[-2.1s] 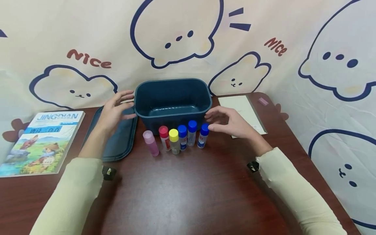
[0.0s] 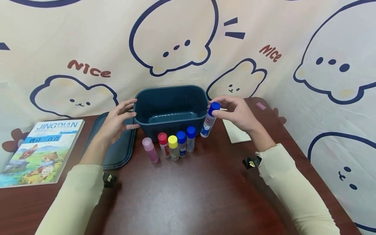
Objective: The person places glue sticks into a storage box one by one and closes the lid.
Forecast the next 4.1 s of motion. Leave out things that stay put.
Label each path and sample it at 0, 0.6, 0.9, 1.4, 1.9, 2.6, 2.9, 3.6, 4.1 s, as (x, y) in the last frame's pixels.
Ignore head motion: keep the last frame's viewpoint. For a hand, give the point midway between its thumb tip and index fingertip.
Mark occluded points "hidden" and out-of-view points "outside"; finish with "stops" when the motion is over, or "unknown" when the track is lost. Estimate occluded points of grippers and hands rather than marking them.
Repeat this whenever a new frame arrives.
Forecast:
blue-capped glue stick: (210, 120) (213, 104) (209, 98) (204, 97) (196, 96) (189, 97) (185, 99) (180, 101) (181, 103)
right hand: (208, 108) (220, 90) (216, 86) (208, 85) (197, 84) (186, 84) (180, 85) (173, 88) (173, 91)

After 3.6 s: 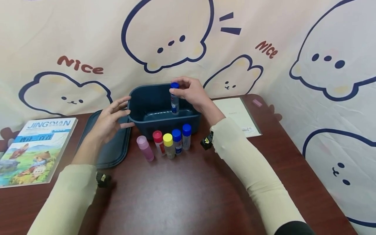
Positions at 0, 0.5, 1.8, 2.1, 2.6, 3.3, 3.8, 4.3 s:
right hand: (168, 85) (169, 88) (171, 90) (171, 85) (174, 79) (177, 84) (179, 92) (181, 99)

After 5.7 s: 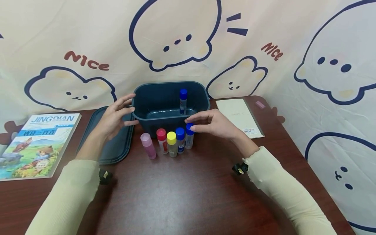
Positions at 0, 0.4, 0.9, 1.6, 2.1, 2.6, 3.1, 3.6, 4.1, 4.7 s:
blue-capped clear glue stick: (190, 136) (190, 136) (190, 136) (193, 134) (196, 125) (198, 114) (199, 108) (194, 101) (191, 99) (189, 100)
right hand: (186, 124) (185, 127) (185, 128) (189, 124) (194, 113) (198, 100) (203, 93) (203, 89) (195, 87) (188, 87)

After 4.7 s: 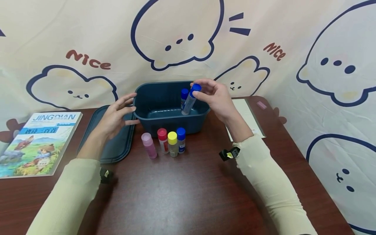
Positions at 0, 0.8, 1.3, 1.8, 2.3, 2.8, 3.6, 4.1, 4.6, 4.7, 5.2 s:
blue-capped clear glue stick: (191, 100) (187, 101) (186, 103) (185, 105) stops
right hand: (189, 87) (182, 90) (178, 93) (177, 97) (176, 100) (177, 99) (179, 94) (183, 91) (181, 93) (181, 93) (182, 100)

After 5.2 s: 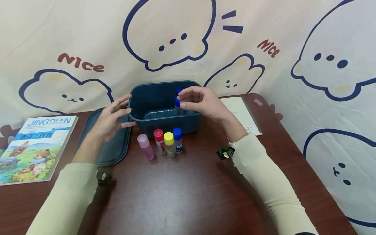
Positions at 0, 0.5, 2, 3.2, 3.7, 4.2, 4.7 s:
blue-capped glue stick: (178, 140) (178, 140) (178, 140) (180, 136) (183, 124) (183, 115) (180, 106)
right hand: (176, 100) (176, 109) (171, 131) (174, 127) (179, 113) (183, 101) (188, 94)

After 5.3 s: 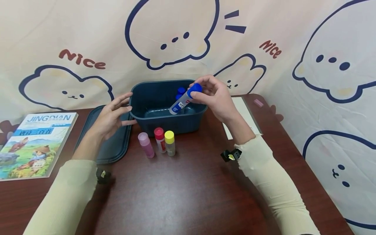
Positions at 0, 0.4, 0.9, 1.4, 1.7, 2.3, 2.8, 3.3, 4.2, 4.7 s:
blue-capped glue stick: (185, 100) (188, 101) (187, 102) (186, 105) (184, 107) (183, 108) stops
right hand: (190, 88) (185, 91) (182, 94) (180, 98) (178, 102) (177, 105) (177, 105) (177, 105) (182, 96) (188, 88)

